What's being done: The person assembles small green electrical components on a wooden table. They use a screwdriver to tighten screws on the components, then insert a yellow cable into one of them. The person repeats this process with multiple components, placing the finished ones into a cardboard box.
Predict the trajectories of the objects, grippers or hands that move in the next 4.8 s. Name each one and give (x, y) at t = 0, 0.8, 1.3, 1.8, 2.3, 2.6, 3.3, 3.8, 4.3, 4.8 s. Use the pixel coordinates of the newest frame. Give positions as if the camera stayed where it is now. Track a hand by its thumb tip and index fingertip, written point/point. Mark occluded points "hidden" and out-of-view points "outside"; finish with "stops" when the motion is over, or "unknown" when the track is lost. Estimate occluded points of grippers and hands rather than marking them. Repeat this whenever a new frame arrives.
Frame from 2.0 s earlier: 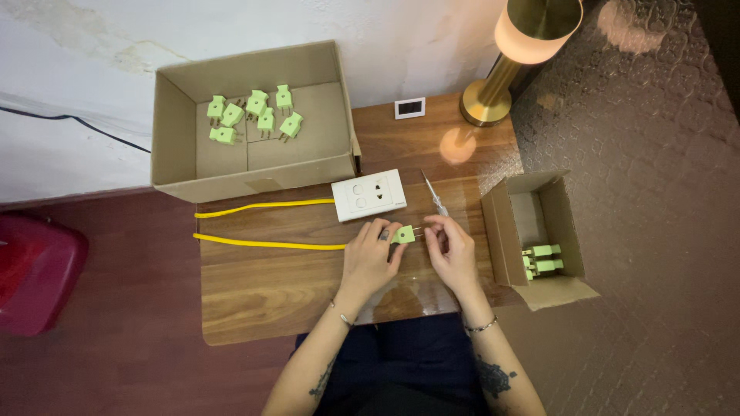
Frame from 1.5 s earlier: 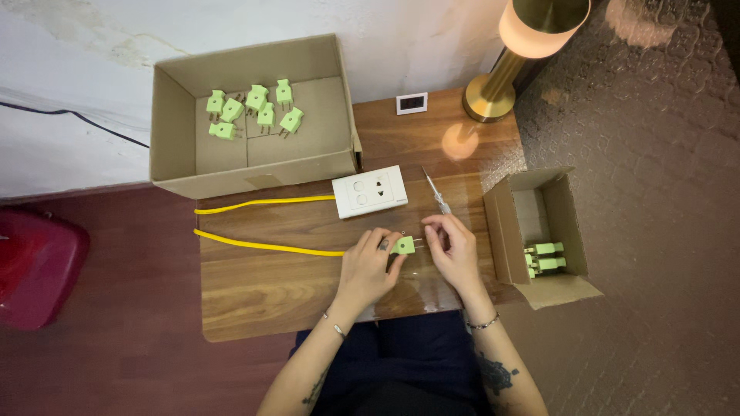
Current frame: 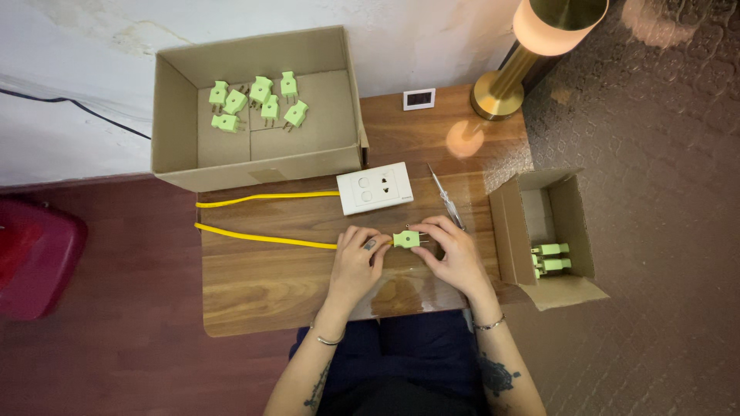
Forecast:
green plug cover half: (407, 238) (419, 220) (419, 216) stops
right hand: (412, 250)/(411, 230) (424, 232)/(426, 213) (427, 225)/(420, 208) (426, 227)/(418, 216) (431, 224)/(427, 217) (428, 225)/(425, 220) (438, 224)/(426, 222) (428, 239)/(424, 238) (427, 239)/(425, 239) (436, 232)/(433, 231)

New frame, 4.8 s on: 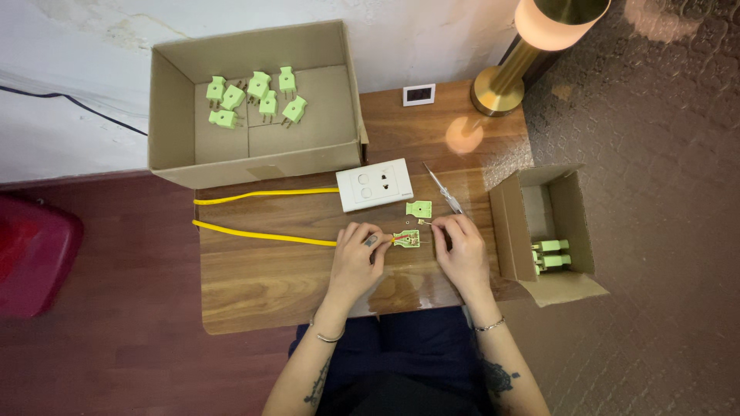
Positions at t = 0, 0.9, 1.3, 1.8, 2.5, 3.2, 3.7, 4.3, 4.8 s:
brass plug prong: (422, 242) (422, 241) (421, 240) (426, 233) (425, 227) stops
left hand: (389, 243)/(390, 242) (388, 243)/(390, 243) (388, 242)/(389, 242) (388, 242)/(390, 242) (388, 242)/(389, 242) (367, 254)/(384, 247) (358, 236)/(361, 242) (365, 222)/(365, 232) (355, 228)/(357, 236)
right hand: (436, 228)/(433, 227) (424, 250)/(425, 244) (425, 250)/(426, 245) (431, 237)/(431, 236) (431, 235)/(428, 229) (416, 247)/(417, 231) stops

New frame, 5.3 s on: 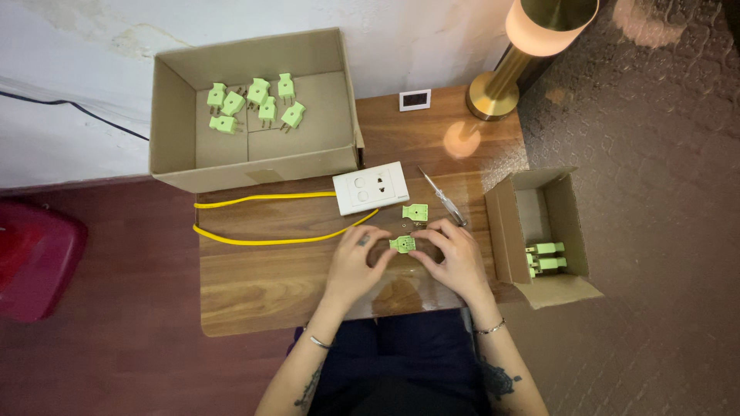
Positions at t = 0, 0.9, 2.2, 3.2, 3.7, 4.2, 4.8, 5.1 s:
brass plug prong: (420, 224) (420, 224) (420, 224) (420, 224) (420, 224) (417, 239) stops
brass plug prong: (421, 228) (421, 230) (416, 244) stops
right hand: (412, 252)/(413, 236) (427, 235)/(428, 231) (418, 248)/(417, 245) (427, 233)/(424, 231) (431, 229)/(429, 229) (420, 240)/(420, 239) (418, 242)/(416, 240) (414, 248)/(414, 241)

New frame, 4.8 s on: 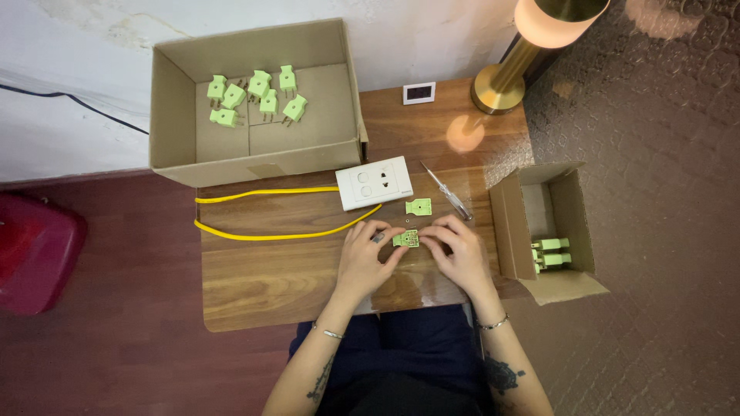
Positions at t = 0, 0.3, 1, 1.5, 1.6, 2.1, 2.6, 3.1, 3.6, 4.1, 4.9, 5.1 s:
green plug cover half: (419, 207) (419, 207) (418, 207) (425, 209) (426, 209) (426, 209) (426, 214) (418, 230) (408, 239) stops
right hand: (422, 238)/(420, 236) (418, 243)/(418, 236) (427, 219)/(419, 203) (435, 216)/(428, 203) (434, 216)/(428, 204) (428, 219)/(434, 200) (428, 224)/(431, 208) (421, 240)/(420, 220) (412, 249)/(411, 232) stops

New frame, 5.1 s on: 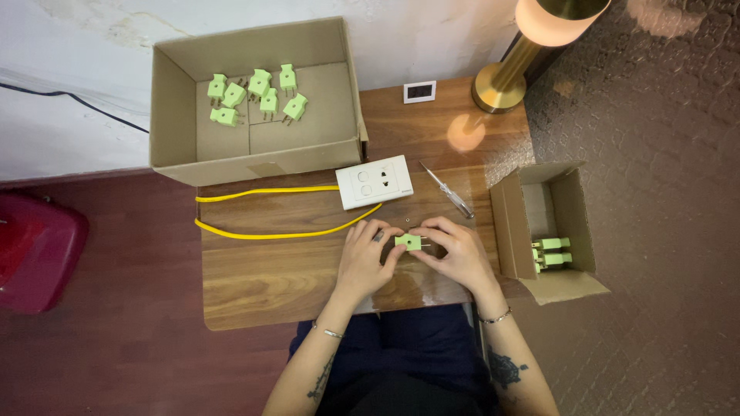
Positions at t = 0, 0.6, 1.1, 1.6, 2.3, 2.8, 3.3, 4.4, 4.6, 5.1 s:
tiny metal nut: (407, 220) hidden hidden hidden hidden (406, 237) (409, 239) hidden hidden hidden
left hand: (405, 247)/(401, 236) (405, 247)/(401, 240) (392, 246)/(405, 228) (388, 239)/(394, 234) (391, 236)/(390, 233) (401, 244)/(401, 240) (406, 248)/(406, 241) (408, 252)/(408, 243) (407, 252)/(409, 240) (400, 254)/(404, 244)

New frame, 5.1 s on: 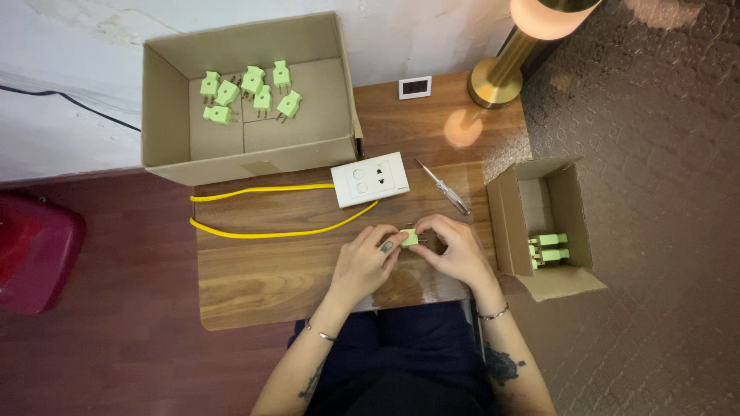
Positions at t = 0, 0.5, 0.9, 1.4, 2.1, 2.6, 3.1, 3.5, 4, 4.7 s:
green plug cover half: (408, 238) (400, 226) (397, 216) (399, 218) (403, 223) (405, 224) (401, 219) stops
green plug base half: (408, 237) (400, 225) (397, 215) (399, 216) (403, 222) (404, 222) (401, 220) stops
clear-handled screwdriver: (443, 187) (443, 187) (443, 187) (443, 187) (443, 187) (443, 187) (444, 187) (444, 190) (451, 236) (438, 245)
brass plug prong: hidden (415, 218) (410, 206) (412, 208) hidden hidden (415, 209) stops
left hand: (396, 251)/(401, 241) (396, 237)/(395, 224) (394, 226)/(392, 217) (396, 229)/(395, 218) (406, 235)/(402, 222) (406, 237)/(404, 223) (399, 231)/(397, 220) stops
right hand: (415, 248)/(417, 234) (423, 232)/(422, 216) (417, 229)/(414, 221) (414, 226)/(413, 223) (411, 230)/(412, 229) (411, 228)/(415, 227) (442, 210)/(446, 196) (445, 208)/(453, 199) (455, 248)/(458, 239) (444, 257)/(444, 250)

